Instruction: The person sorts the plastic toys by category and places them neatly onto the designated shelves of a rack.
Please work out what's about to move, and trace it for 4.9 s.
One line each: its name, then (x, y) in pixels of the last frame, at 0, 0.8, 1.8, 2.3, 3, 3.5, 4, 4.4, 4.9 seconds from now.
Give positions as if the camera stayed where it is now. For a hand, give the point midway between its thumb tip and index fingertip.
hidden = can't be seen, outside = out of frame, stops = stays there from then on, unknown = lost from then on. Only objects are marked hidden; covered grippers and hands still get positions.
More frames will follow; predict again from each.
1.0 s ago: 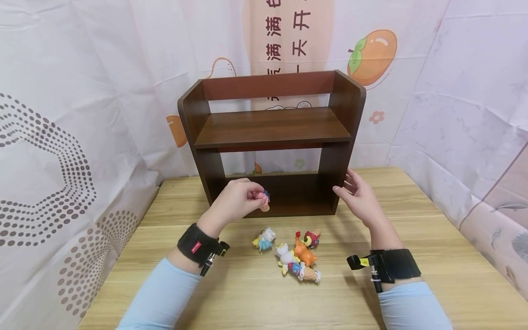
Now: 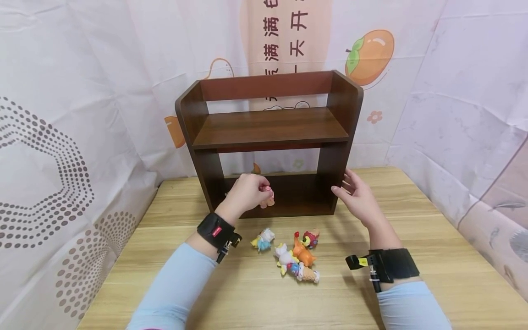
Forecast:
left hand: (274, 191) (281, 191) (283, 195) (283, 196) (283, 197) (282, 197) (282, 195) (286, 183) (282, 181)

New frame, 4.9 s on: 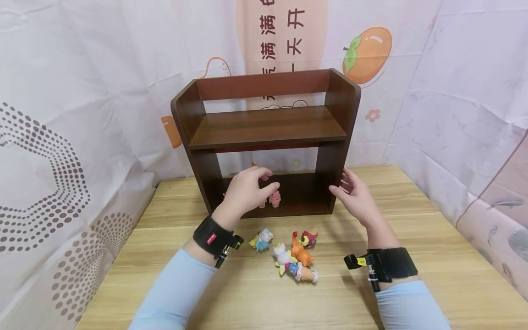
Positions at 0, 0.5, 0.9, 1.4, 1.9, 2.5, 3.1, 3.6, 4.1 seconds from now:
left hand: (280, 181) (273, 192) (268, 206) (269, 218) (280, 235) (294, 257) (297, 271) (299, 277) (299, 277)

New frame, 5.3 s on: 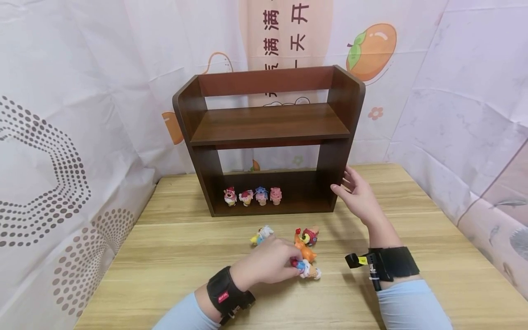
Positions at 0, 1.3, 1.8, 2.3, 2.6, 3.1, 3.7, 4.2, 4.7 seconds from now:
blue and white ice cream figurine with red top: (306, 269) (291, 249) (282, 236) (271, 223) (260, 214) (257, 211) (260, 207) (269, 205) (277, 198)
left hand: (305, 272) (291, 248) (282, 236) (273, 222) (262, 214) (258, 210) (263, 208) (272, 205) (281, 198)

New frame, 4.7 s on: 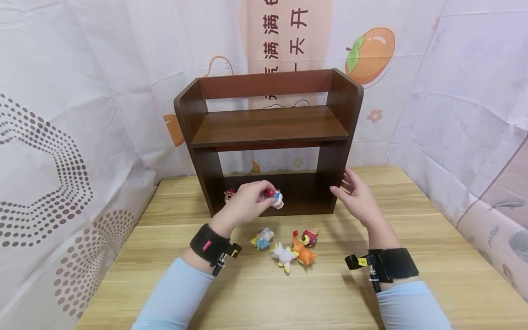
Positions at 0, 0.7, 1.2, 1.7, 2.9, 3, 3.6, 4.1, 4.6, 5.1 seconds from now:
blue and white ice cream figurine with red top: (276, 199) (287, 191) (291, 189) (291, 190) (289, 196) stops
left hand: (281, 199) (291, 188) (297, 186) (297, 186) (295, 193) (295, 193) (296, 193) (297, 194) (296, 194) (298, 190)

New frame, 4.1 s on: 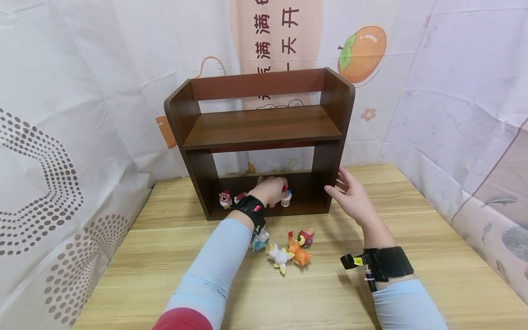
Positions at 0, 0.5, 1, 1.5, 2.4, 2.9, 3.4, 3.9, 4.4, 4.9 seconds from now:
left hand: (292, 194) (291, 195) (293, 190) (294, 181) (289, 187) (285, 204) (292, 214) (302, 227) (305, 239) (304, 245)

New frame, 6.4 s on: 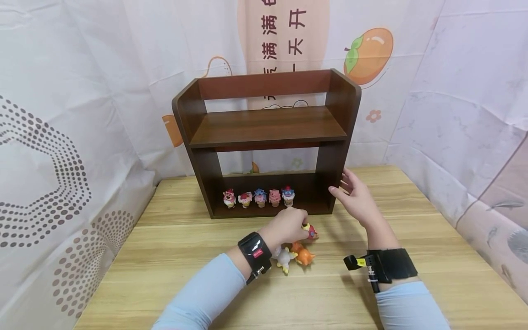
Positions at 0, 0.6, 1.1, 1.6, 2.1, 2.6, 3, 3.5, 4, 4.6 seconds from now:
magenta bear figurine with yellow trim: (310, 232) (308, 224) (301, 214) (294, 209) (292, 205) (292, 195) (296, 190) (301, 189) (305, 190) (304, 193)
left hand: (311, 233) (312, 226) (304, 215) (296, 208) (294, 203) (296, 192) (301, 188) (307, 184) (312, 185) (311, 190)

